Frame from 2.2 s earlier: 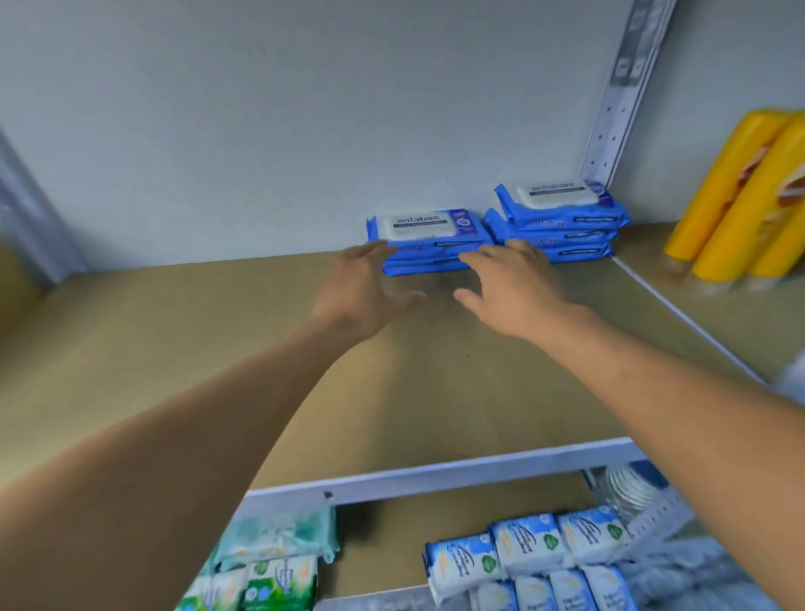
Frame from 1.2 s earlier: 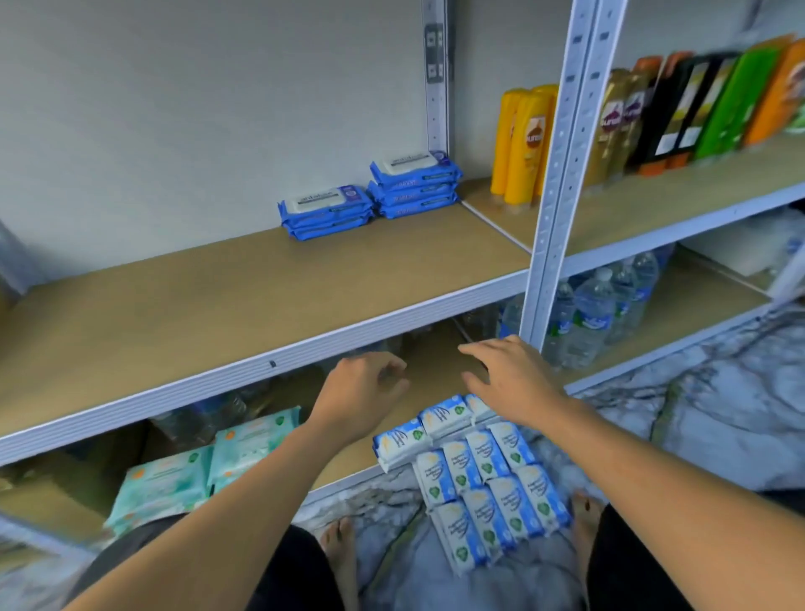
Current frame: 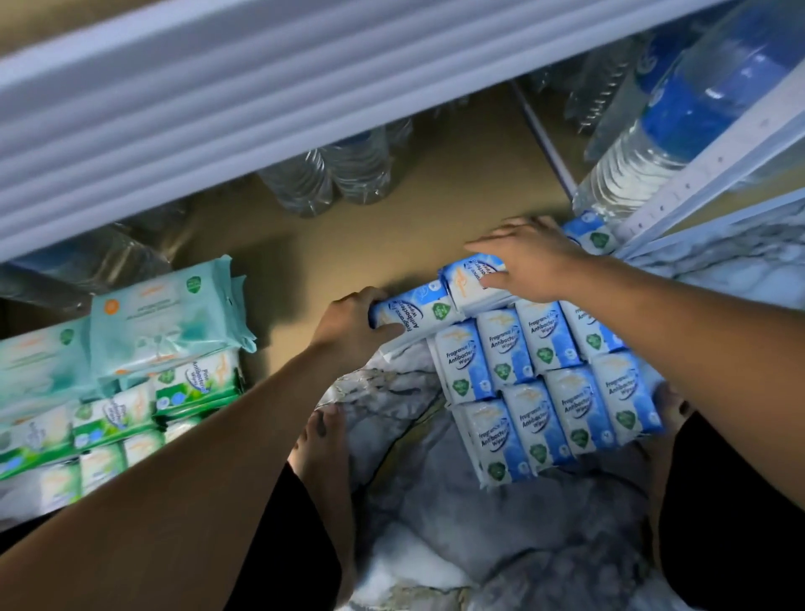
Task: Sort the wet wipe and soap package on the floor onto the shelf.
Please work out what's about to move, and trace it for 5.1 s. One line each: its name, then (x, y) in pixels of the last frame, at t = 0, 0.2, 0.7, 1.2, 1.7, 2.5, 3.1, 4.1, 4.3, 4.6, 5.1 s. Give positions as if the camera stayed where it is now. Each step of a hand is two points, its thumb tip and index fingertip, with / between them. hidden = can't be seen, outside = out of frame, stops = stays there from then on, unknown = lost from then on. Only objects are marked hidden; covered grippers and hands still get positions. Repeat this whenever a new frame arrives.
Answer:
small white and blue wet wipe packs: (414, 311) (414, 313) (395, 312) (377, 288) (374, 281) (390, 261) (477, 301) outside outside outside outside
small white and blue wet wipe packs: (478, 281) (476, 283) (466, 282) (446, 272) (450, 274) (448, 287) (601, 340) outside outside hidden hidden
left hand: (401, 326)/(385, 295) (401, 329)/(385, 301) (379, 323)/(371, 296) (332, 413)/(326, 396) (364, 272)/(364, 308) (394, 266)/(367, 266) (474, 316)/(428, 266) unknown
right hand: (478, 274)/(463, 236) (479, 280)/(467, 239) (468, 279)/(466, 247) (451, 266)/(477, 258) (444, 280)/(471, 264) (450, 282)/(462, 262) (617, 351)/(639, 296) unknown

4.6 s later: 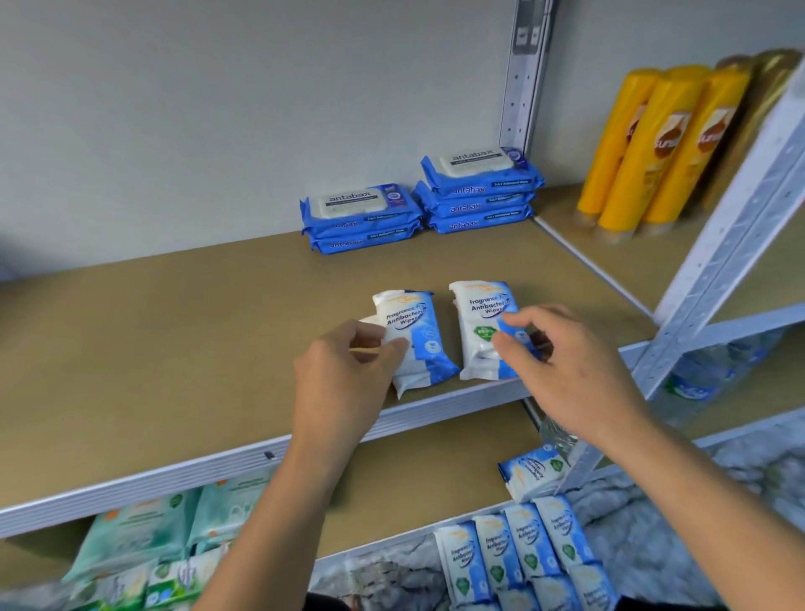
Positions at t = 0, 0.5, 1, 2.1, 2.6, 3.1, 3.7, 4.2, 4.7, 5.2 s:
small white and blue wet wipe packs: (413, 336) (425, 332) (431, 325) (491, 233) stops
small white and blue wet wipe packs: (488, 328) (486, 324) (484, 316) (522, 222) (528, 225) stops
left hand: (398, 339)/(387, 338) (427, 341)/(411, 320) (436, 372)/(437, 335) (504, 259)/(498, 237) (522, 277)/(493, 234) (550, 459)/(527, 414) (477, 562)/(464, 542) (470, 567)/(451, 560) (469, 562)/(447, 557) (479, 559)/(456, 559)
right hand: (500, 338)/(500, 327) (492, 359)/(501, 317) (497, 364)/(486, 327) (548, 256)/(540, 233) (552, 269)/(547, 225) (620, 448)/(606, 408) (590, 514)/(575, 489) (530, 471)/(509, 453) (523, 477)/(505, 451) (520, 481)/(514, 458)

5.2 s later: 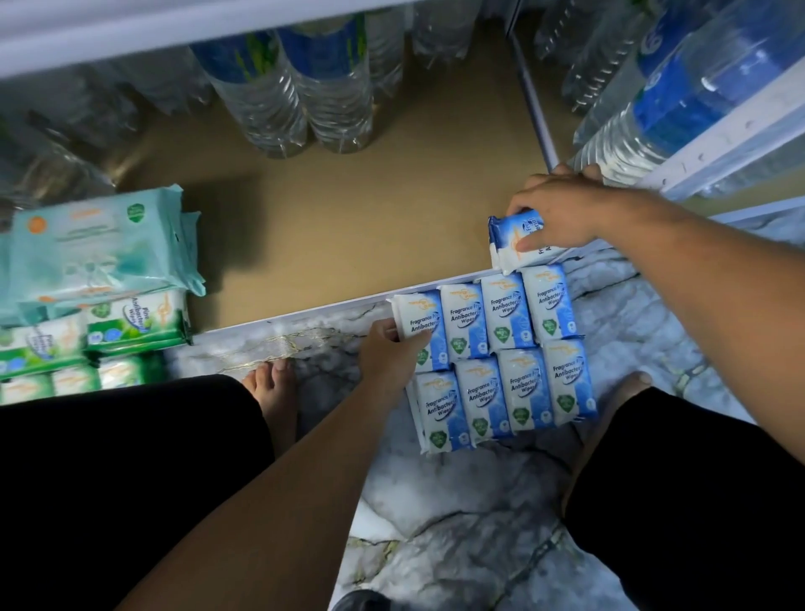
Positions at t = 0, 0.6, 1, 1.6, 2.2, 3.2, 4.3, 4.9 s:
small white and blue wet wipe packs: (523, 239) (488, 220) (526, 260) hidden hidden hidden hidden hidden
small white and blue wet wipe packs: (420, 330) (414, 331) (413, 306) outside outside outside outside outside
left hand: (438, 331)/(410, 329) (421, 331)/(389, 325) (417, 324)/(383, 300) unknown
right hand: (512, 245)/(509, 215) (472, 222)/(492, 197) (516, 231)/(534, 236) unknown

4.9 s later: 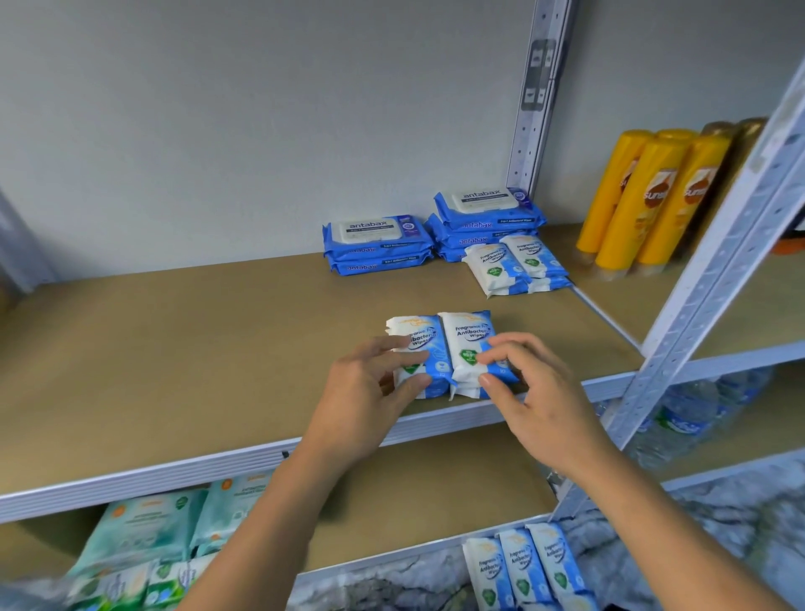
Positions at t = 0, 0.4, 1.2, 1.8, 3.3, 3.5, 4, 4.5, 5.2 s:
small white and blue wet wipe packs: (475, 352) (474, 349) (456, 286) (453, 271) hidden hidden hidden hidden (459, 272)
small white and blue wet wipe packs: (420, 354) (417, 353) (417, 292) (417, 274) hidden hidden hidden hidden (414, 272)
small white and blue wet wipe packs: (488, 573) (488, 573) (488, 573) (488, 573) (488, 573) (488, 573) (489, 572) (488, 576) (499, 537)
small white and blue wet wipe packs: (556, 557) (556, 557) (556, 557) (556, 557) (556, 557) (556, 557) (555, 555) (554, 551) (573, 523)
left hand: (424, 375)/(426, 352) (417, 389)/(423, 356) (420, 315)/(420, 292) (420, 294)/(421, 272) (501, 568)/(502, 542) (496, 589)/(480, 576) (501, 576)/(484, 572) (494, 573)/(467, 561) (499, 541)/(484, 514)
right hand: (484, 377)/(480, 366) (479, 392)/(478, 366) (466, 318)/(467, 298) (464, 298)/(461, 277) (594, 586)/(590, 573) (573, 578)/(575, 560) (566, 565)/(573, 550) (564, 558)/(572, 548) (584, 532)/(590, 511)

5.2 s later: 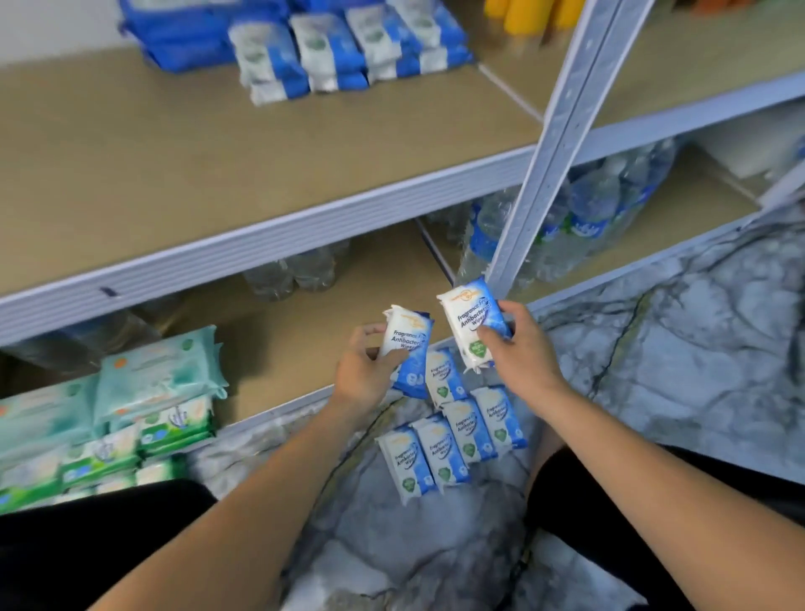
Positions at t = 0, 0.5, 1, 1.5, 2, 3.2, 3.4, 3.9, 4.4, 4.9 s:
small white and blue wet wipe packs: (407, 349) (326, 198) (223, 167) (221, 177) (232, 155) (152, 112) (157, 91) (160, 78) (153, 80) (153, 80)
small white and blue wet wipe packs: (474, 321) (429, 162) (327, 128) (328, 138) (300, 134) (210, 96) (212, 78) (210, 68) stops
left hand: (405, 350)/(390, 331) (315, 193)/(281, 158) (203, 133)/(180, 135) (156, 152)/(154, 148) (223, 151)/(206, 121) (150, 149)/(137, 106) (149, 125)/(141, 89) (153, 113)/(145, 71) (214, 108)/(187, 53) (396, 330)/(385, 276)
right hand: (483, 326)/(491, 308) (443, 161)/(476, 117) (325, 105)/(342, 91) (326, 122)/(335, 93) (306, 146)/(305, 94) (236, 129)/(205, 99) (242, 108)/(204, 75) (245, 94)/(195, 50) (265, 96)/(238, 56) (424, 294)/(420, 258)

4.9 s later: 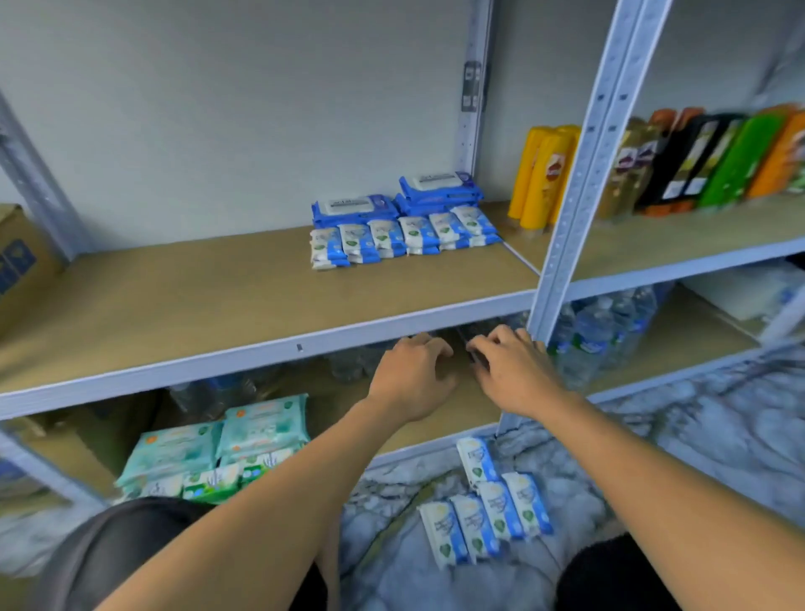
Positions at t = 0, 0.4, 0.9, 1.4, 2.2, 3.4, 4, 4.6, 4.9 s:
small white and blue wet wipe packs: (443, 532) (443, 532) (443, 532) (440, 543) (429, 520) (422, 284) (410, 295) (431, 289) (431, 289)
small white and blue wet wipe packs: (527, 504) (527, 504) (527, 504) (527, 515) (534, 499) (475, 285) (462, 288) (471, 288) (472, 289)
left hand: (455, 376)/(450, 350) (463, 473)/(455, 457) (448, 530)/(433, 517) (455, 522)/(437, 526) (444, 502)/(425, 489) (430, 267)/(404, 258) (400, 258)/(390, 262) (430, 276)/(417, 271) (430, 283)/(429, 266)
right hand: (470, 361)/(468, 343) (518, 462)/(515, 446) (522, 503)/(523, 487) (528, 509)/(535, 490) (545, 492)/(549, 480) (482, 277)/(490, 265) (467, 265)/(479, 251) (469, 275)/(477, 270) (472, 299)/(470, 276)

